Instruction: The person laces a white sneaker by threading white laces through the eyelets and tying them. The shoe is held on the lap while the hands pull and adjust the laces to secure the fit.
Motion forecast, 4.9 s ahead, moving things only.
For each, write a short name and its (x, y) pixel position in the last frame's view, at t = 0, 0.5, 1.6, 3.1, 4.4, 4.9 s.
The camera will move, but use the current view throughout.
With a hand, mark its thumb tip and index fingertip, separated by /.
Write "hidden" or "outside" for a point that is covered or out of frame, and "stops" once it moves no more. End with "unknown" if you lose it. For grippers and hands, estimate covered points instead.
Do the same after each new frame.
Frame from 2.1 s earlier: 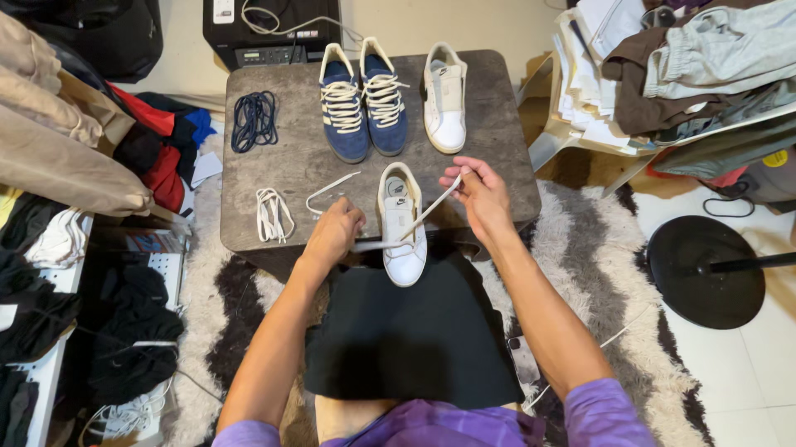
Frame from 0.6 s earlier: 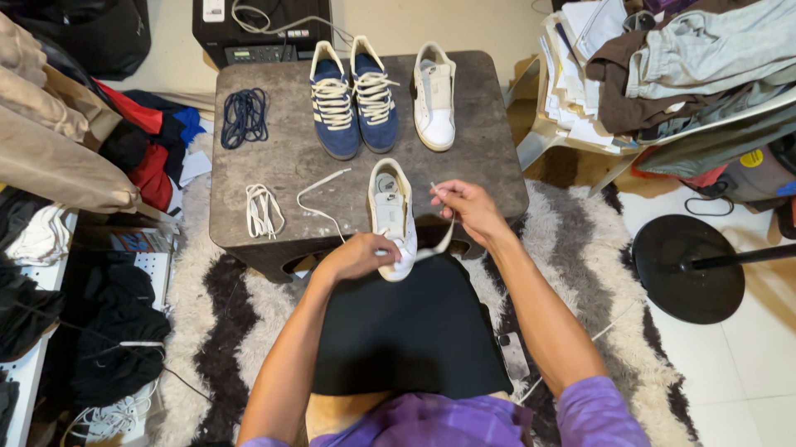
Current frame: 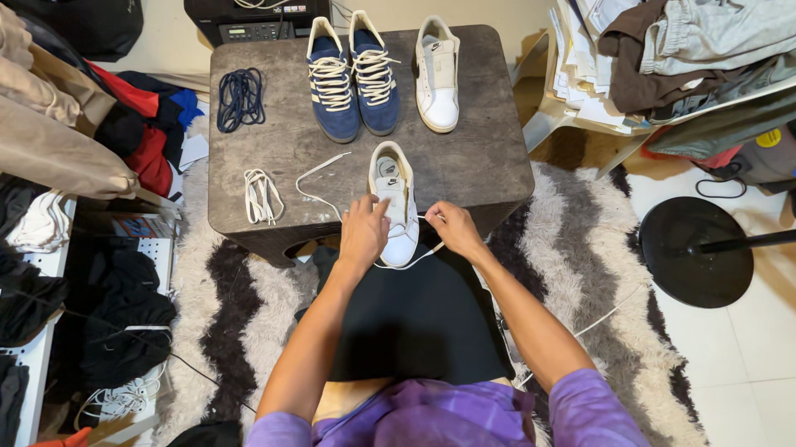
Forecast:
white shoelace: (404, 263) (411, 258) (409, 250) (379, 223) (401, 225) (382, 222)
left hand: (388, 220)/(389, 208) (404, 219)/(409, 214) (408, 223)/(409, 219) (338, 206)/(340, 207) (397, 219)/(396, 218) (333, 202)/(338, 195)
right hand: (429, 215)/(431, 214) (427, 216)/(429, 216) (418, 218)/(420, 216) (407, 221)/(420, 210) (423, 219)/(412, 216) (432, 224)/(415, 217)

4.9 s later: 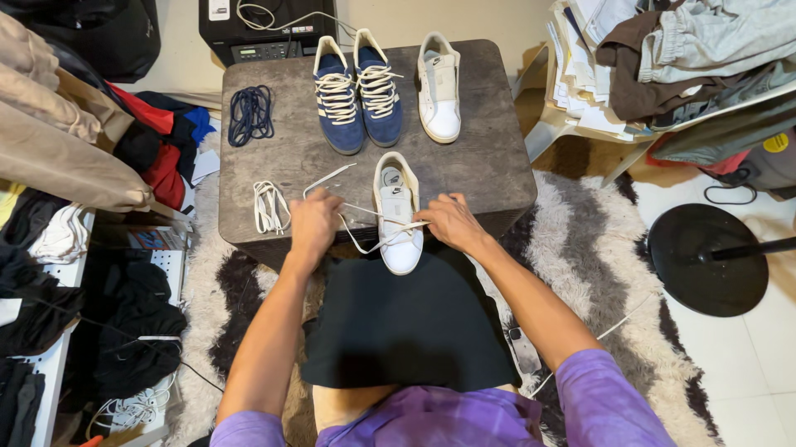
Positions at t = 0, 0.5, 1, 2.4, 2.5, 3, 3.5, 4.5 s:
white shoelace: (383, 226) (388, 227) (404, 231) (399, 232) (399, 232) (394, 230) (394, 232) (402, 234)
left hand: (335, 207)/(340, 200) (364, 219)/(363, 197) (399, 222)/(398, 223) (392, 222)/(390, 219) (391, 222)/(388, 221) (375, 222)/(372, 221) (379, 224)/(381, 210) (394, 226)/(392, 225)

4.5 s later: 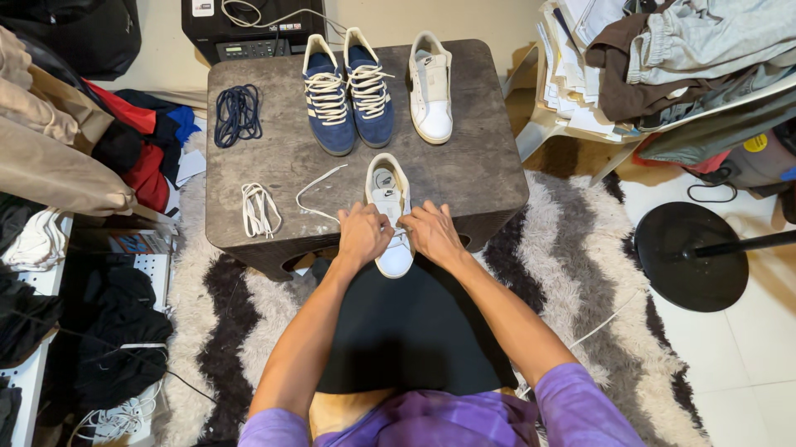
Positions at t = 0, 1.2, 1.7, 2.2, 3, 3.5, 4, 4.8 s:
white shoelace: (397, 236) (389, 235) (389, 232) (391, 225) (390, 234) (374, 222) (363, 215) (386, 228)
left hand: (388, 227)/(386, 227) (373, 222)/(372, 225) (377, 224)/(371, 220) (348, 190)/(348, 188) (378, 257)/(369, 245) (367, 225)/(360, 217) (345, 202)/(344, 204) (358, 187)/(360, 182)
right hand: (414, 230)/(401, 222) (415, 229)/(402, 221) (408, 224)/(402, 216) (425, 168)/(424, 169) (437, 190)/(436, 195) (389, 203)/(383, 179) (373, 241)/(369, 239) (422, 186)/(425, 163)

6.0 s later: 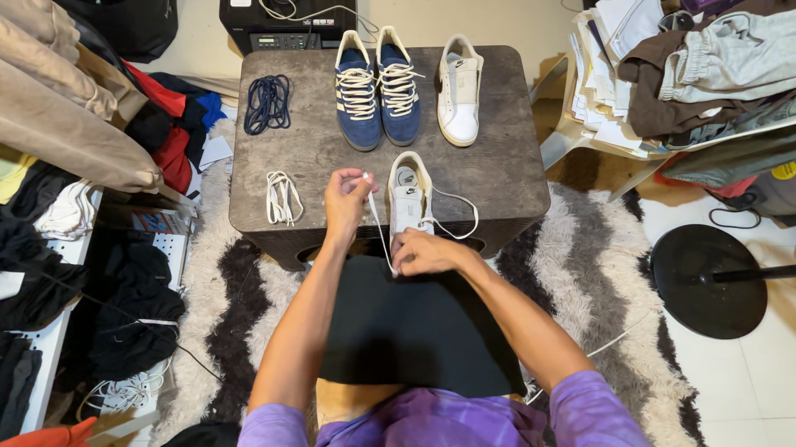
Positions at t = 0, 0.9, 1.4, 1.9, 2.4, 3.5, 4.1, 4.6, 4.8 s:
white shoelace: (392, 242) (388, 234) (396, 249) (400, 259) (400, 256) (412, 227) (422, 221) (408, 230) (406, 229)
left hand: (370, 177)/(360, 172) (365, 168)/(369, 165) (343, 161)/(348, 161) (382, 224)/(381, 223) (391, 229)/(389, 230) (399, 227)/(391, 227) (415, 248)/(405, 240) (392, 225)/(398, 226) (388, 225)/(394, 225)
right hand: (405, 273)/(397, 273) (390, 244)/(389, 244) (388, 303)/(370, 295) (411, 228)/(406, 223) (406, 233)/(399, 223) (450, 205)/(445, 196) (469, 201)/(464, 189) (421, 219)/(414, 211) (419, 224)/(417, 219)

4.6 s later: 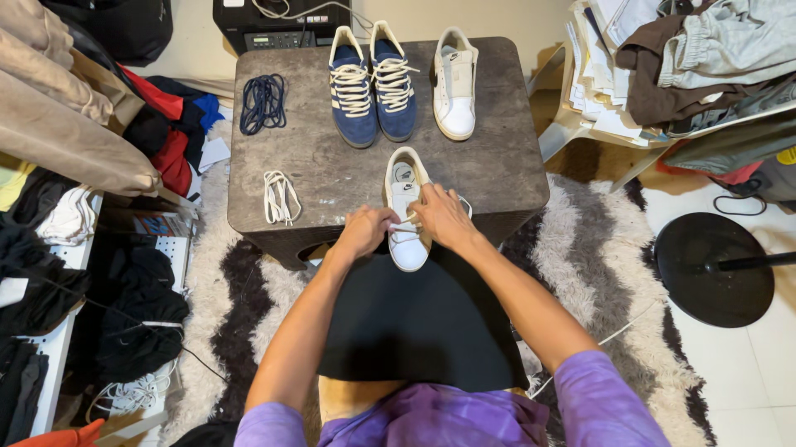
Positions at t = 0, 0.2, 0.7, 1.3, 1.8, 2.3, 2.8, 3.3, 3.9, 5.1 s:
left hand: (388, 223)/(395, 223) (384, 223)/(391, 223) (389, 223)/(395, 221) (389, 232)/(394, 219) (383, 232)/(392, 219) (385, 233)/(392, 220) (389, 232)/(391, 218) (387, 234)/(393, 219) (397, 253)/(393, 229) (395, 244)/(396, 227)
right hand: (417, 215)/(410, 208) (415, 221)/(414, 216) (438, 212)/(435, 210) (449, 196)/(449, 183) (407, 221)/(410, 215) (429, 213)/(430, 211) (447, 208)/(449, 207) (447, 209)/(448, 209) (426, 237)/(415, 208) (432, 231)/(436, 220)

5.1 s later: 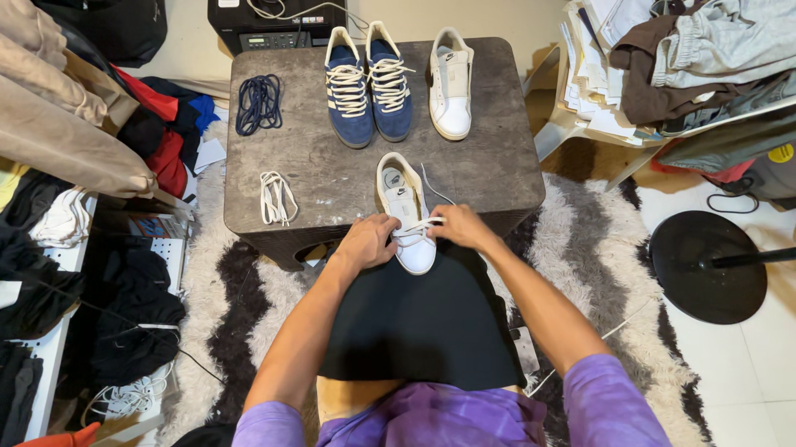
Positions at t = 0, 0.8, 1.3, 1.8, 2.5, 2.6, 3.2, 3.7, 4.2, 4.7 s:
white shoelace: (417, 227) (425, 220) (415, 219) (412, 212) (417, 208) (409, 214) (412, 223) (404, 232) (404, 226) (450, 258)
left hand: (395, 246)/(395, 229) (415, 213)/(419, 211) (382, 197)/(378, 192) (382, 203)/(373, 189) (407, 217)/(404, 211) (388, 194)/(384, 190) (378, 277)/(393, 248) (402, 199)/(405, 205) (373, 198)/(379, 207) (432, 253)/(431, 252)
right hand: (431, 232)/(435, 222) (434, 223)/(434, 215) (447, 206)/(445, 202) (436, 196)/(433, 189) (435, 189)/(433, 182) (437, 190)/(437, 184) (478, 188)/(462, 185) (443, 199)/(437, 201) (471, 196)/(470, 188) (452, 211)/(446, 199)

